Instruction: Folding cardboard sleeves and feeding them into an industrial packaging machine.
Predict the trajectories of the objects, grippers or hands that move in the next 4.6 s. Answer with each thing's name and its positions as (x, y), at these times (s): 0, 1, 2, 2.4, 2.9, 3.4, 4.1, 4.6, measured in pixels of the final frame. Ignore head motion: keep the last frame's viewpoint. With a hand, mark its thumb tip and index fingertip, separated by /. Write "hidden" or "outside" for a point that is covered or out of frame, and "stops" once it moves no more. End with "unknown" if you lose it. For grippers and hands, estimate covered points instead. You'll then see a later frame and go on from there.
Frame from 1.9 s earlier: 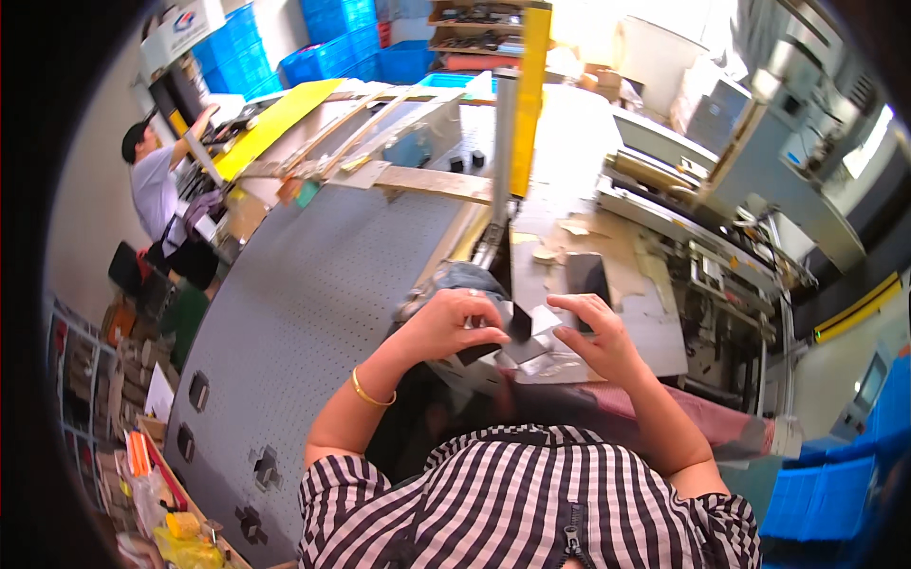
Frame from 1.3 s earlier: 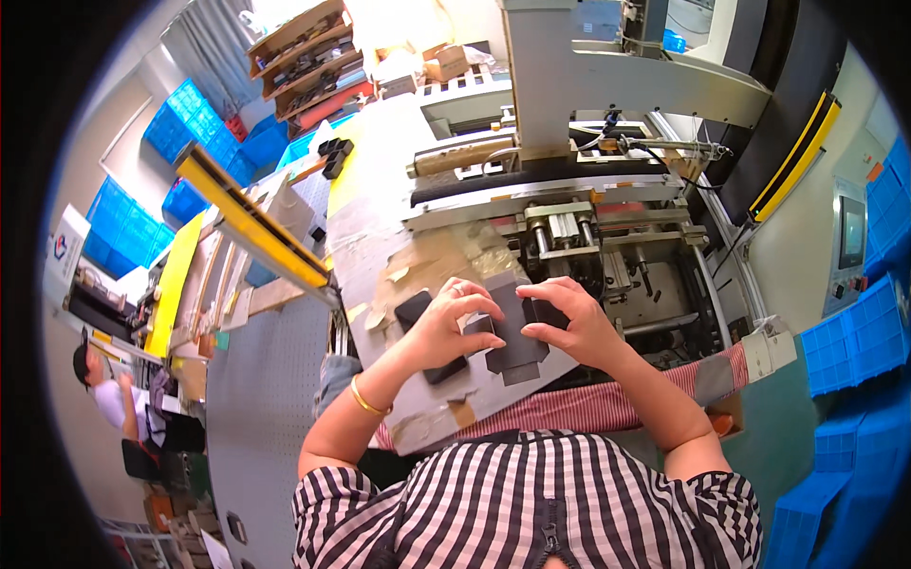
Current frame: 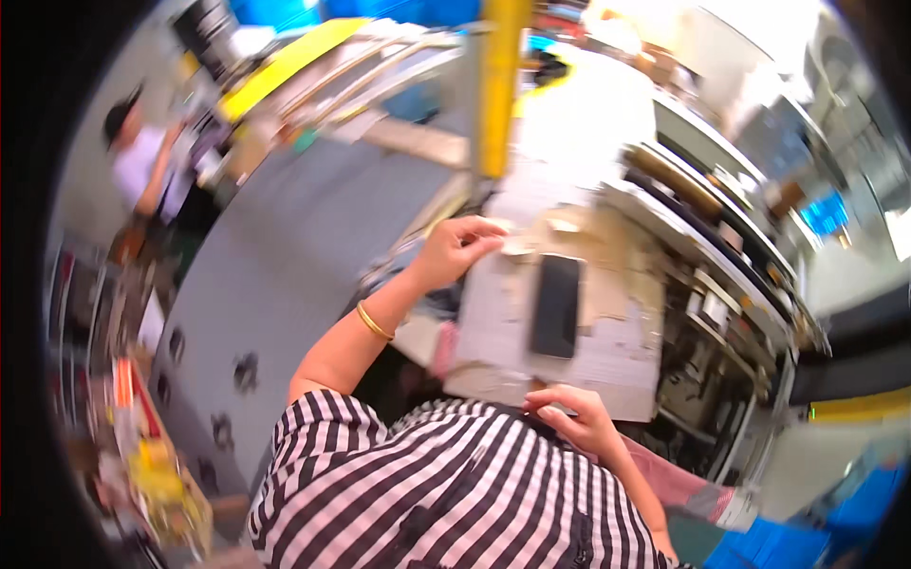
black cardboard sleeve: (245, 373) (267, 324) (698, 375) (756, 239) (785, 216) hidden hidden hidden
black cardboard sleeve: (222, 431) (222, 431) (222, 431) (222, 431) (222, 431) (222, 431) (250, 317) (533, 489)
left hand: (498, 248)/(501, 234) (315, 305)/(317, 301) (636, 360)/(656, 338) (741, 218)/(750, 189) (725, 250)/(743, 202) (276, 321)/(273, 317) (291, 310)/(296, 311) (537, 404)/(536, 388)
right hand: (542, 410)/(530, 396) (392, 370)/(379, 355) (666, 369)/(690, 334) (758, 233)/(760, 218) (778, 273)/(764, 256) (420, 415)/(409, 398) (351, 389)/(347, 372) (568, 417)/(573, 388)

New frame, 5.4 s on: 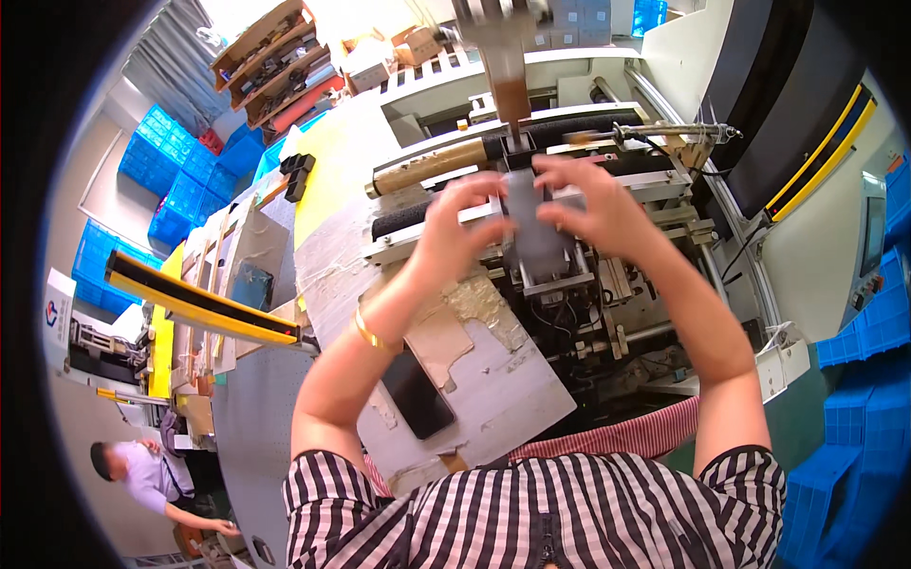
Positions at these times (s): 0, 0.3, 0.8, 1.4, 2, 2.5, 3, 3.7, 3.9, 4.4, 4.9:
black cardboard sleeve: (530, 216) (517, 101) hidden hidden hidden hidden hidden hidden hidden hidden hidden
black cardboard sleeve: outside outside outside outside (275, 542) (432, 542) (511, 325) (509, 106) hidden hidden hidden
black cardboard sleeve: outside outside outside outside outside hidden hidden hidden hidden (317, 567) (311, 536)
left hand: (507, 227)/(503, 188) (497, 91)/(476, 51) (420, 338)/(421, 316) (336, 552)/(326, 553) (302, 491)/(304, 488) (445, 488)/(445, 480) (499, 333)/(500, 296) (504, 115)/(449, 55) (417, 303)/(413, 275) (331, 541)/(317, 539) (324, 533)/(325, 532)
right hand: (546, 214)/(539, 162) (523, 82)/(519, 49) (481, 410)/(473, 410) (365, 529)/(364, 523) (366, 515)/(352, 508) (489, 467)/(472, 445) (534, 310)/(527, 266) (554, 55)/(550, 34) (477, 387)/(463, 381) (374, 529)/(365, 524) (355, 549)/(347, 540)

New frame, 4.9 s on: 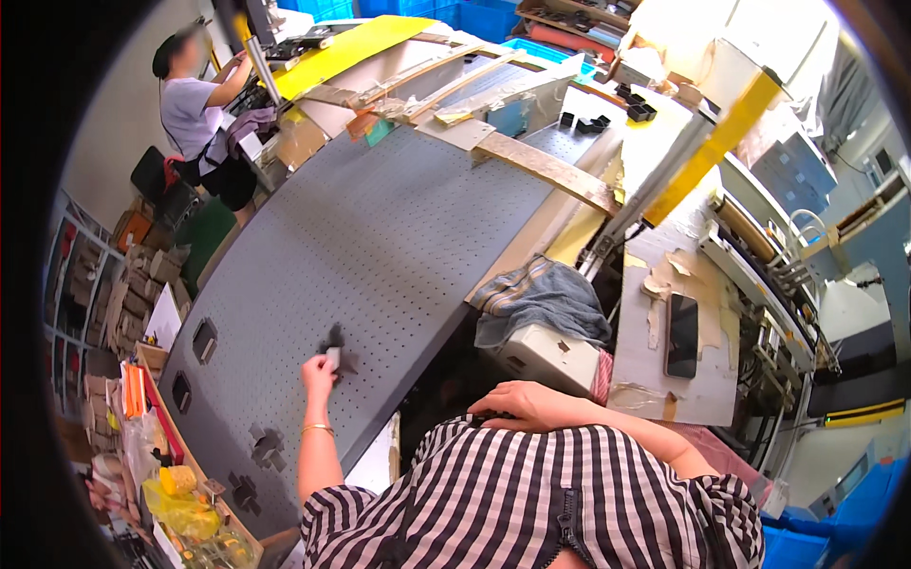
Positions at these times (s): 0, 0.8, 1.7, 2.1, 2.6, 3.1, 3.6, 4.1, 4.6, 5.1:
black cardboard sleeve: (335, 356) (819, 460) (823, 273) hidden hidden hidden hidden hidden hidden hidden
black cardboard sleeve: (266, 448) (266, 448) (266, 448) (266, 448) (266, 448) (329, 368) (707, 451) (765, 416) (793, 303) (816, 268)
left hand: (332, 360)/(331, 360) (723, 416)/(727, 409) (814, 258)/(821, 231) (761, 317)/(778, 296) (332, 366)/(322, 357) (324, 367)/(324, 366) (648, 414)/(660, 409) (731, 409)/(740, 395) (792, 288)/(799, 268) (808, 275)/(814, 230)
right hand: (488, 427)/(473, 409) (733, 424)/(734, 397) (817, 267)/(824, 250) (744, 360)/(740, 353) (560, 438)/(542, 427) (481, 447)/(469, 434) (674, 423)/(671, 398) (743, 410)/(756, 382) (798, 298)/(800, 281) (845, 293)/(840, 283)

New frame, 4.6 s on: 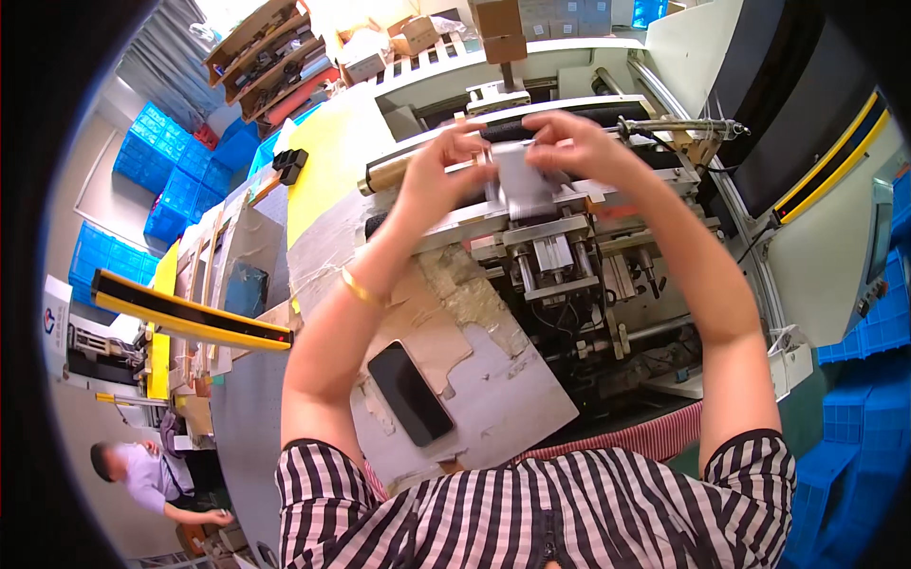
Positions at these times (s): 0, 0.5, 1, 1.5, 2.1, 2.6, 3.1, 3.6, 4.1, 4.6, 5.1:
black cardboard sleeve: (521, 179) (501, 98) hidden hidden hidden hidden hidden hidden hidden hidden hidden
black cardboard sleeve: outside outside outside (326, 557) outside (494, 494) (528, 204) (518, 95) hidden hidden hidden
black cardboard sleeve: outside outside outside outside outside outside outside outside outside (327, 560) (321, 548)
left hand: (493, 171)/(482, 131) (497, 124)/(442, 68) (302, 475)/(303, 474) (344, 551)/(342, 551) (368, 512)/(362, 506) (482, 451)/(479, 435) (501, 208)/(494, 167) (505, 89)/(465, 37) (303, 424)/(304, 420) (347, 558)/(336, 557) (327, 541)/(330, 540)
right hand: (531, 159)/(525, 128) (570, 68)/(561, 60) (415, 528)/(405, 521) (350, 554)/(351, 546) (396, 503)/(368, 485) (516, 437)/(506, 397) (544, 191)/(537, 136) (559, 36)/(556, 16) (453, 504)/(440, 494) (360, 546)/(355, 538) (385, 552)/(380, 541)

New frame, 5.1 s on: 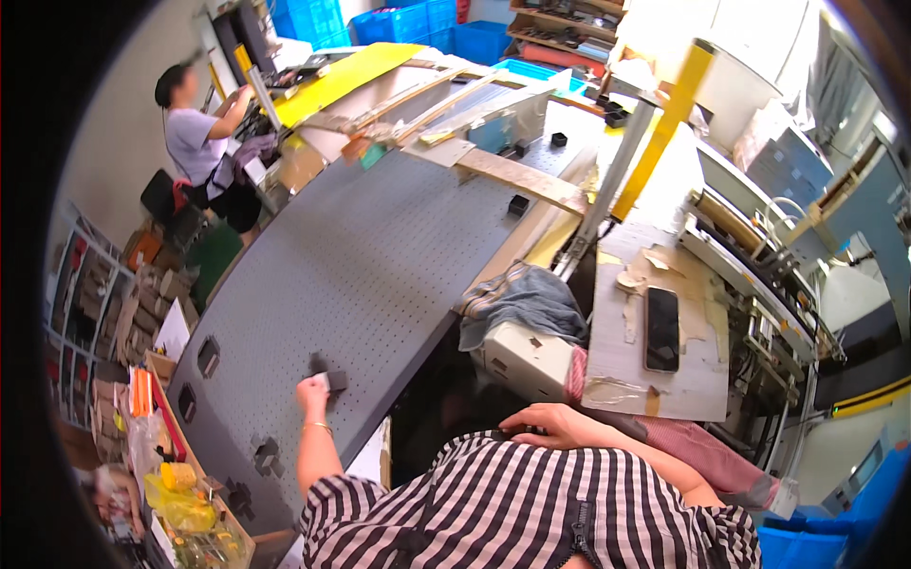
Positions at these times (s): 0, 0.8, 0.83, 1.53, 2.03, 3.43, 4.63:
black cardboard sleeve: (327, 378) (807, 408) (809, 400) (826, 262) hidden hidden hidden
black cardboard sleeve: (268, 457) (268, 457) (268, 457) (268, 457) (268, 457) (671, 414) (831, 264)
left hand: (321, 376)/(323, 378) (730, 393)/(735, 385) (732, 392)/(737, 382) (805, 244)/(811, 212) (643, 270)/(647, 260) (626, 389)/(630, 376) (804, 243)/(811, 213)
right hand: (517, 439)/(505, 425) (740, 400)/(739, 376) (744, 396)/(745, 371) (811, 247)/(819, 228) (670, 427)/(658, 418) (656, 393)/(663, 361) (815, 251)/(823, 235)

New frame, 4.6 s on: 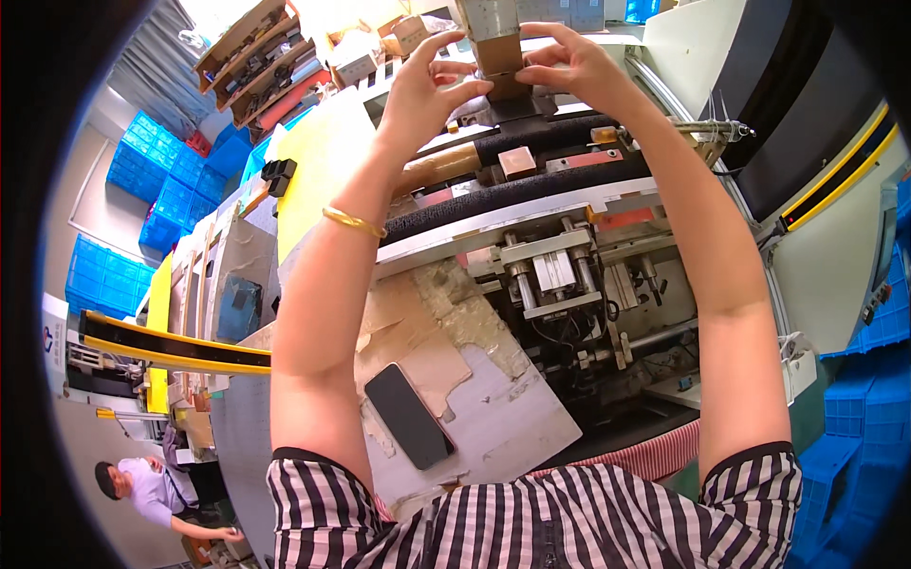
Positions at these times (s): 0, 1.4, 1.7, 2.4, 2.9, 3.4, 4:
black cardboard sleeve: hidden outside (289, 535) (504, 506) (525, 219) (504, 107) hidden
left hand: (488, 88)/(462, 38) outside (305, 515)/(307, 510) (481, 501)/(481, 487) (499, 228)/(487, 172) (477, 134)/(436, 73) (309, 521)/(305, 520)
right hand: (522, 72)/(520, 33) outside/(356, 568) (371, 557)/(356, 550) (526, 473)/(507, 445) (545, 210)/(535, 146) (566, 72)/(549, 52) (434, 445)/(425, 394)

